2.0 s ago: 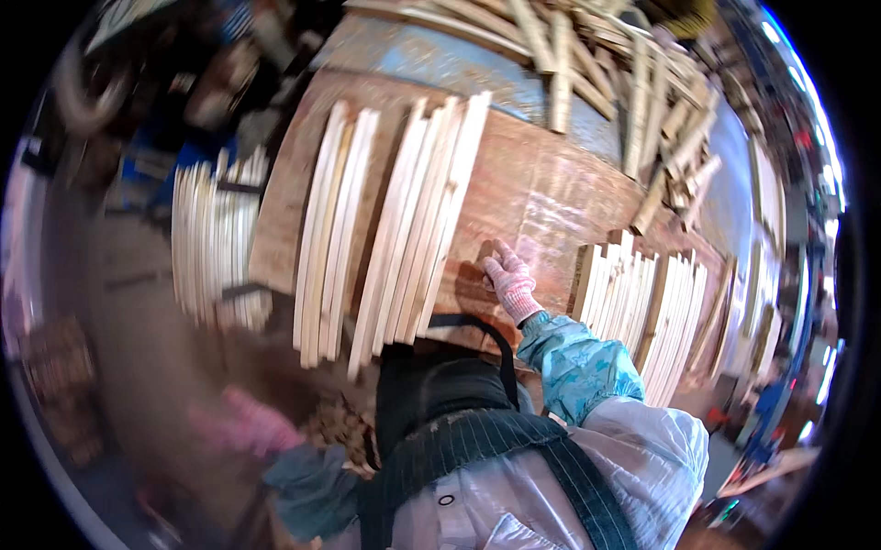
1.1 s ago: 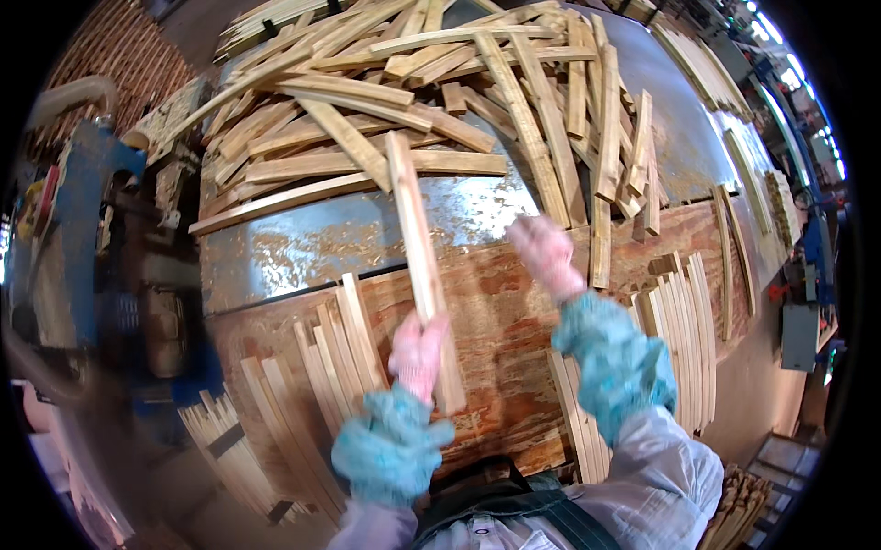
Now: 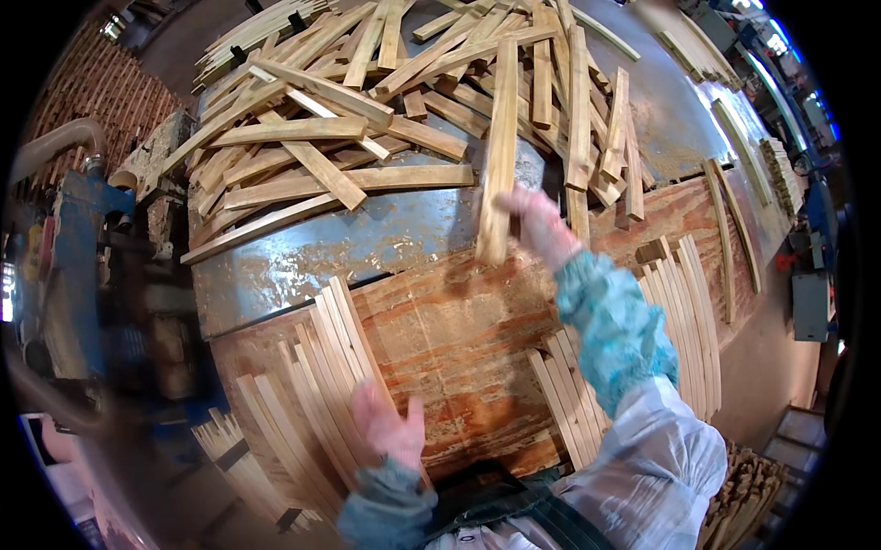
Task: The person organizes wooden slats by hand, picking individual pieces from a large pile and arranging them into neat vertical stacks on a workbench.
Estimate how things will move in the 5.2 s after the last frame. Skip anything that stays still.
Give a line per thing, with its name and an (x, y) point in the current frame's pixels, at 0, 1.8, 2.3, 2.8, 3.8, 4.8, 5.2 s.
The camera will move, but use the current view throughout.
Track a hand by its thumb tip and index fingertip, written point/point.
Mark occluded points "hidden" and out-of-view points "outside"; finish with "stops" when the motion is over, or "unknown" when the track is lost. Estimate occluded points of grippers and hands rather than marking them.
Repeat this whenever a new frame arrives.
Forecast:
bundle of pale wooden slats: (330, 378) (330, 378) (330, 378) (330, 378) (330, 378) (381, 459) (351, 524)
pale wooden slat: (373, 371) (372, 341) hidden hidden hidden hidden hidden
pale wooden slat: (500, 151) (377, 325) hidden hidden hidden hidden hidden
broad wooden slat: hidden (392, 269) (374, 299) (361, 329) outside hidden hidden
long wooden slat: hidden (329, 184) (343, 185) (350, 216) (417, 408) hidden hidden
left hand: (416, 401)/(372, 380) (413, 321)/(412, 302) (402, 370)/(402, 361) (392, 403)/(394, 385) outside (354, 432)/(337, 405) (251, 511)/(132, 435)
right hand: (498, 197)/(493, 197) (439, 321)/(452, 335) (414, 157)/(414, 136) (451, 245)/(447, 204) (446, 459)/(459, 415) (423, 433)/(438, 386) outside/(605, 466)

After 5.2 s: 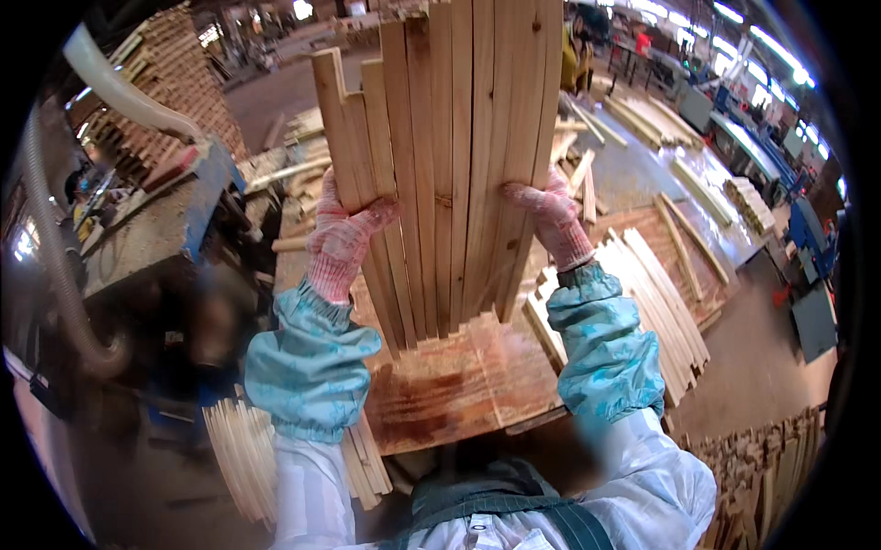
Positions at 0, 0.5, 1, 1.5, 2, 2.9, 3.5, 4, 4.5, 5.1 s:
bundle of pale wooden slats: (443, 172) (487, 275) (469, 377) (471, 383) (471, 375) (488, 362) (478, 388) (526, 359) (592, 343) (592, 332)
long pale wooden slat: hidden hidden (430, 399) (428, 406) (435, 407) (340, 405) (362, 409) (362, 409) (362, 409) hidden
left hand: (383, 206)/(349, 158) (383, 296)/(418, 268) (429, 447)/(430, 420) (421, 407)/(387, 404) (463, 413)/(432, 391) (372, 447)/(356, 419) (472, 420)/(435, 395) (520, 413)/(491, 387) (602, 384)/(555, 364) (551, 374)/(536, 352)
right hand: (507, 190)/(509, 154) (523, 291)/(525, 264) (545, 404)/(531, 381) (524, 383)/(531, 362) (474, 414)/(490, 377) (368, 448)/(371, 412) (509, 376)/(535, 362) (556, 376)/(576, 363) (622, 350)/(636, 330) (616, 332)/(633, 311)

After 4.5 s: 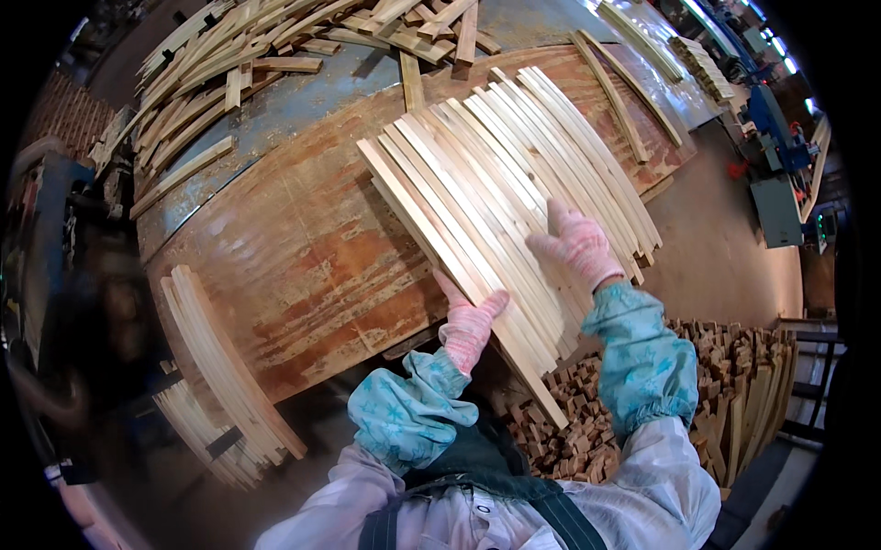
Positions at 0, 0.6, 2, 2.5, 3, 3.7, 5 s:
bundle of pale wooden slats: (482, 234) (498, 213) (477, 179) stops
knotty wooden slat: hidden (159, 187) (218, 238) (256, 295) stops
pale wooden slat: hidden hidden (239, 138) (293, 215) (254, 293) (268, 292) (268, 292)
pale wooden slat: hidden hidden (231, 128) (259, 160) (271, 178) (255, 271) (272, 290)
yellowish wooden slat: hidden hidden hidden hidden (283, 53) (260, 40) (184, 231)
left hand: (502, 292)/(435, 266) (420, 288)/(407, 251) (232, 249)/(239, 245) (274, 278)/(261, 276) (302, 359)/(270, 353) (317, 352)/(282, 336) (184, 323)/(175, 311)
right hand: (533, 240)/(556, 207) (523, 213)/(547, 181) (299, 210)/(299, 154) (313, 256)/(313, 255) (258, 187)/(297, 147) (320, 87)/(327, 57) (254, 172)/(235, 166)

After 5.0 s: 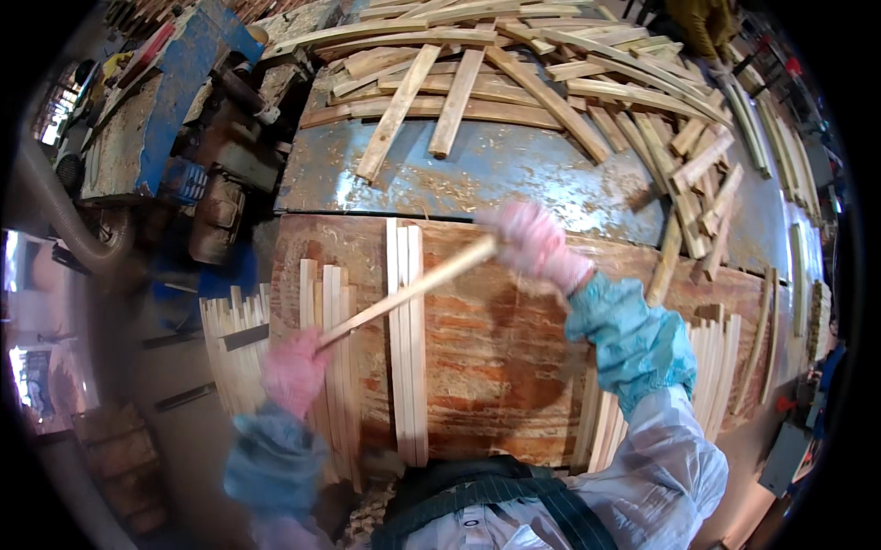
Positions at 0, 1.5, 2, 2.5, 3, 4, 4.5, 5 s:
yellowish wooden slat: (406, 293) (346, 383) outside hidden hidden hidden hidden hidden
flat wooden slat: (398, 110) (398, 110) (501, 304) (504, 305) (380, 301) (223, 357) (230, 344) hidden
tan wooden slat: (460, 94) (538, 275) (579, 290) (579, 290) (579, 290) (515, 308) (508, 327) (500, 348)
left hand: (325, 350)/(318, 330) (371, 422)/(367, 403) outside outside (307, 524)/(278, 524) (227, 410)/(219, 412) (239, 380)/(232, 381) (213, 368)/(198, 358)
right hand: (497, 244)/(479, 218) (531, 372)/(568, 322) (490, 400)/(517, 355) (487, 382)/(486, 369) (463, 422)/(462, 395) (503, 342)/(537, 322) (547, 353)/(570, 331) (488, 360)/(509, 340)

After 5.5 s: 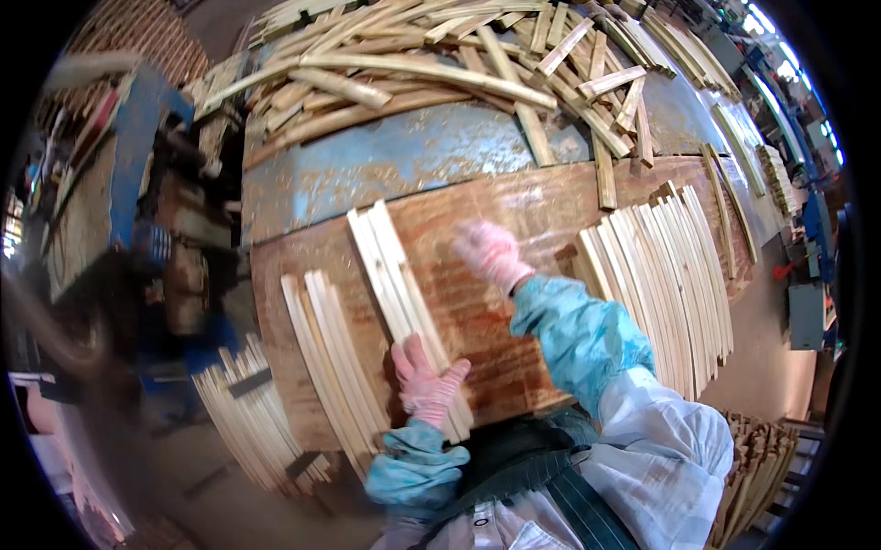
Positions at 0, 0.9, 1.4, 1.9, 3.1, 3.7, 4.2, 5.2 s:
pale wooden slat: (518, 96) (529, 145) (427, 280) (414, 285) stops
long wooden slat: hidden (478, 100) (498, 217) (459, 236) (421, 273) stops
long wooden slat: hidden hidden hidden (502, 56) (455, 199) (430, 282) stops
tan wooden slat: hidden hidden hidden (484, 78) (460, 81) (534, 208) (476, 270) (451, 284)
pale wooden slat: hidden hidden hidden (404, 71) (404, 71) (404, 71) (448, 202) (460, 277)
left hand: (462, 365)/(413, 337) (544, 191)/(548, 192) (483, 384)/(452, 363) (490, 284)/(465, 264) (497, 227)/(484, 218) (516, 304)/(484, 284) (501, 321)/(473, 294) (439, 390)/(401, 367)
right hand: (454, 244)/(459, 227) (585, 154)/(588, 124) (568, 250)/(548, 259) (519, 239)/(518, 228) (495, 116)/(498, 89) (560, 258)/(540, 259) (494, 239)/(496, 197) (471, 359)/(487, 309)

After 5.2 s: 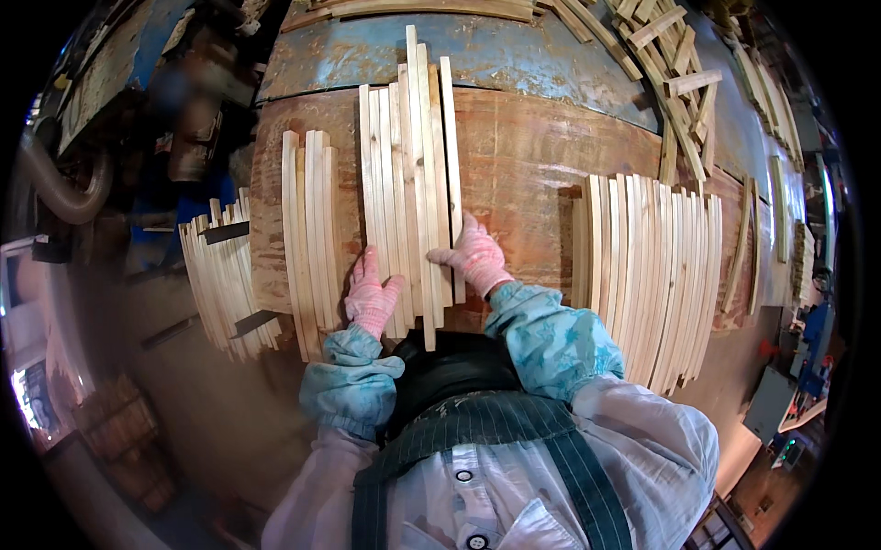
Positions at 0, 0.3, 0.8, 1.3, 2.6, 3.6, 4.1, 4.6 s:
tan wooden slat: (440, 179) (459, 176) (295, 187) (196, 295) hidden hidden hidden hidden
pale wooden slat: (453, 176) (479, 174) (454, 183) hidden hidden hidden hidden hidden
small bundle of uneven wooden slats: hidden hidden (384, 206) (384, 206) (398, 202) (438, 226) (446, 248) (438, 235)
left hand: (397, 280)/(368, 246) (478, 287)/(443, 246) (342, 309)/(325, 270) (223, 349)/(217, 350) (299, 303)/(284, 275) (397, 250)/(400, 243) (396, 254)/(399, 241) (407, 249)/(409, 247)
right hand: (437, 258)/(469, 215) (460, 244)/(468, 227) (445, 264)/(460, 251) (487, 245)/(509, 232) (432, 261)/(476, 237) (479, 240)/(469, 228) (503, 277)/(486, 281) (461, 308)/(491, 257)

